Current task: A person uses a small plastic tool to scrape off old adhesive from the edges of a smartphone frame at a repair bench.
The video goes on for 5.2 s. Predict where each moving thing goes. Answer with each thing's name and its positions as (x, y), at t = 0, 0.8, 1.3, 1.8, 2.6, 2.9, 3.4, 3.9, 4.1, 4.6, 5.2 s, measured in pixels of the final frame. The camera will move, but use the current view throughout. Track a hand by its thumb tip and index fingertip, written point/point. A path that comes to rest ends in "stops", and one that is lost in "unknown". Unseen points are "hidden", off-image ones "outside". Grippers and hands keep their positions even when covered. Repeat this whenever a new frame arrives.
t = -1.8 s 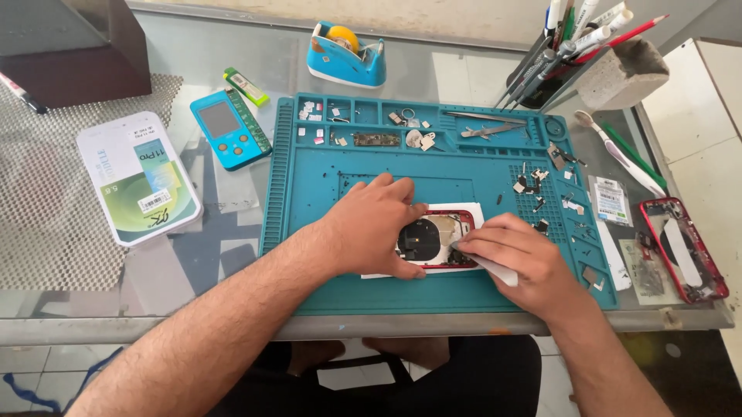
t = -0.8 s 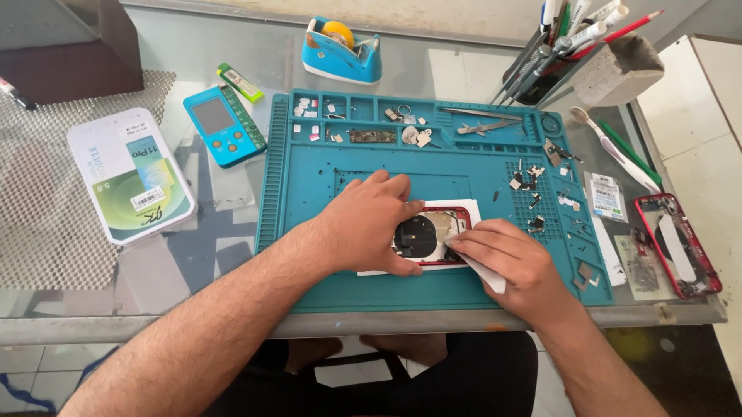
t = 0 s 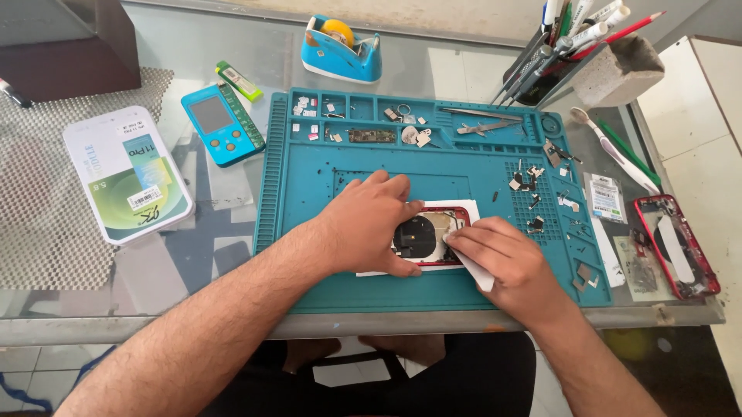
flat silver-white scraping tool: (471, 264) (472, 264) (473, 264) (473, 267) (471, 266) (474, 259) (473, 261) (475, 261) (473, 257) (492, 246) (485, 264)
right hand: (462, 241)/(447, 243) (462, 241)/(449, 243) (462, 242)/(451, 245) (458, 247)/(448, 248) (457, 244)/(448, 245) (461, 240)/(446, 240) (461, 242)/(450, 244) (462, 245)/(451, 245) (461, 240)/(450, 240) (472, 235)/(463, 227) (469, 246)/(461, 250)

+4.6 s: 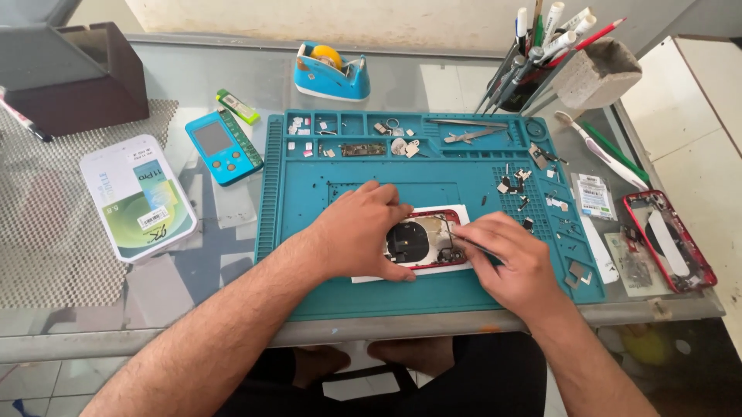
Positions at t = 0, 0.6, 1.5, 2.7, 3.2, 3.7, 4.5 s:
flat silver-white scraping tool: (477, 247) (471, 265) (473, 258) (462, 259) (462, 266) (452, 272) (455, 268)
right hand: (458, 238)/(448, 231) (455, 249)/(447, 253) (460, 243)/(446, 248) (454, 242)/(439, 246) (447, 250)/(436, 254) (443, 257)/(433, 255) (445, 248)/(434, 252)

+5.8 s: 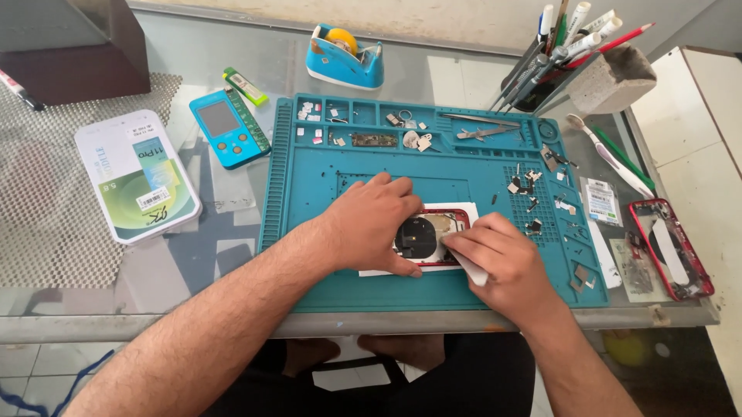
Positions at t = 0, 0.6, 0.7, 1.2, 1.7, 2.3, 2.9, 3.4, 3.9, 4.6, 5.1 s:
flat silver-white scraping tool: (466, 262) (466, 260) (467, 258) (481, 250) (469, 270) (460, 271) (462, 270) stops
right hand: (457, 241)/(445, 244) (459, 241)/(446, 243) (460, 239)/(447, 241) (465, 241)/(460, 240) (458, 255)/(450, 255) (458, 259)/(444, 254) (458, 256)/(445, 254) stops

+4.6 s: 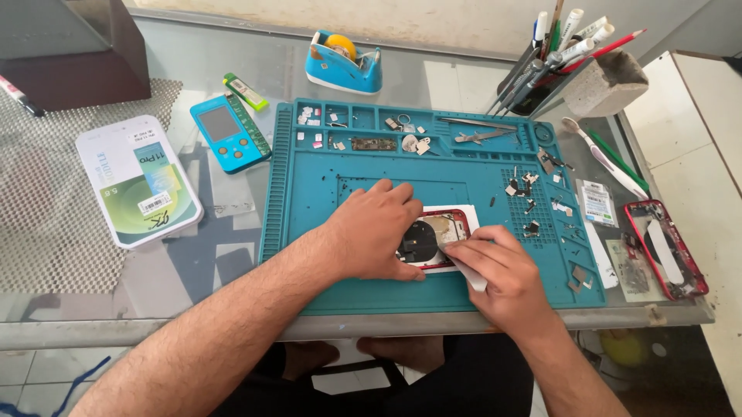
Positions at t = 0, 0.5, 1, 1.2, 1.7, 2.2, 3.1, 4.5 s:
flat silver-white scraping tool: (464, 268) (466, 268) (465, 271) (466, 267) (473, 257) (490, 202) (487, 212) (493, 215)
right hand: (457, 251)/(446, 252) (456, 253)/(443, 254) (457, 253)/(444, 256) (458, 248)/(444, 249) (459, 245)/(450, 244) (473, 218)/(469, 208) (467, 223)/(466, 214) (480, 222)/(481, 209)

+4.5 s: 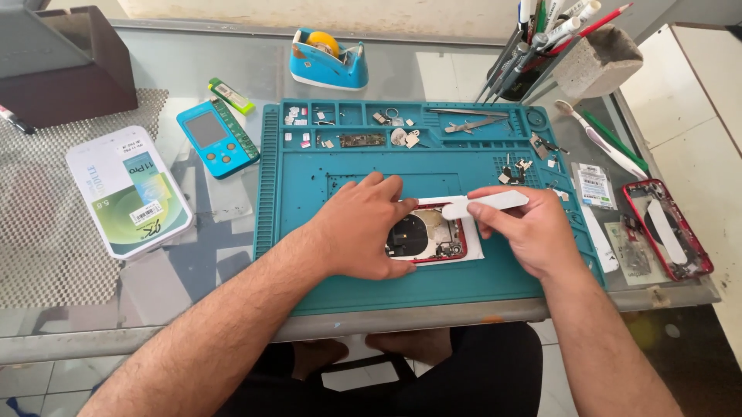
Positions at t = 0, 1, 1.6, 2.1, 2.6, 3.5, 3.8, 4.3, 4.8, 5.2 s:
flat silver-white scraping tool: (485, 204) (477, 210) (470, 211) (465, 213) (486, 200) (640, 64) (661, 52) (657, 66) (525, 153) (464, 222)
left hand: (409, 267)/(410, 207) (410, 267)/(410, 208) (411, 268)/(409, 208) (410, 266)/(409, 208) (409, 267)/(410, 207) (413, 272)/(413, 200) (414, 271)/(413, 201) (411, 269)/(413, 199) (417, 287)/(408, 198) (413, 274)/(411, 204)
right hand: (472, 211)/(472, 199) (465, 212)/(464, 205) (456, 211)/(455, 204) (449, 214)/(450, 207) (474, 200)/(474, 192) (649, 70)/(636, 62) (668, 51)/(661, 37) (669, 74)/(659, 63) (535, 162)/(517, 143) (460, 230)/(453, 209)

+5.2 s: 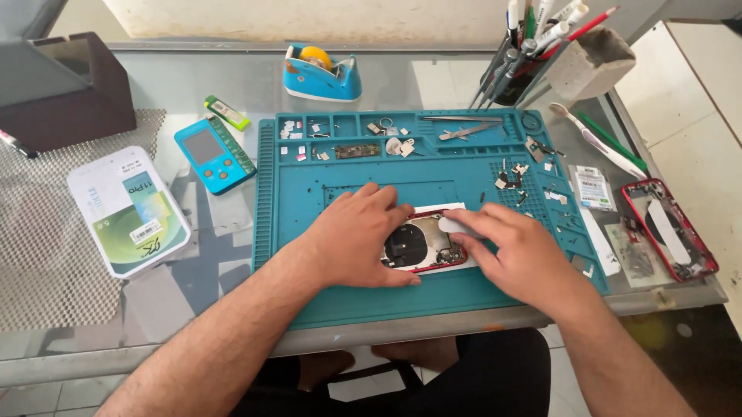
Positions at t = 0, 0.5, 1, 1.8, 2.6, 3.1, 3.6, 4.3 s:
flat silver-white scraping tool: (461, 231) (452, 239) (447, 239) (440, 240) (443, 240) (438, 239) (438, 238) (436, 244)
right hand: (458, 239)/(450, 217) (453, 250)/(449, 242) (452, 247)/(446, 240) (447, 248)/(441, 240) (448, 247)/(442, 239) (444, 246)/(439, 240) (442, 245)/(439, 239) (438, 257)/(436, 241)

